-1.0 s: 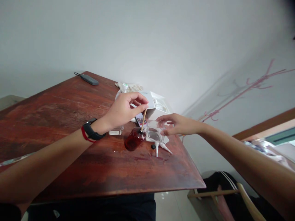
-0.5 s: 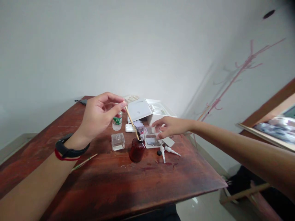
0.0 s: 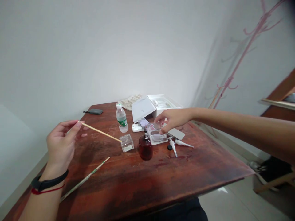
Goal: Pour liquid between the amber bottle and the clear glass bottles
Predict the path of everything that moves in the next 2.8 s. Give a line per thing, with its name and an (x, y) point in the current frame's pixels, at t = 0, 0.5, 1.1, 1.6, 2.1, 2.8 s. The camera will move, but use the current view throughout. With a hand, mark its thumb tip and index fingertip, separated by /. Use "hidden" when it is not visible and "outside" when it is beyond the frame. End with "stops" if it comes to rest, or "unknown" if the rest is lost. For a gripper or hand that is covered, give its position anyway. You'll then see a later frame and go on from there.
thin wooden stick: (100, 132) (94, 151) stops
left hand: (84, 123)/(78, 124) (80, 149)/(77, 149) (131, 139)/(128, 122) (156, 137)/(154, 123) (156, 140)/(153, 129) (156, 141)/(153, 129)
right hand: (161, 135)/(158, 131) (161, 136)/(160, 131) (162, 136)/(159, 132) (161, 134)/(156, 129) (161, 137)/(153, 126) (161, 153)/(161, 122)

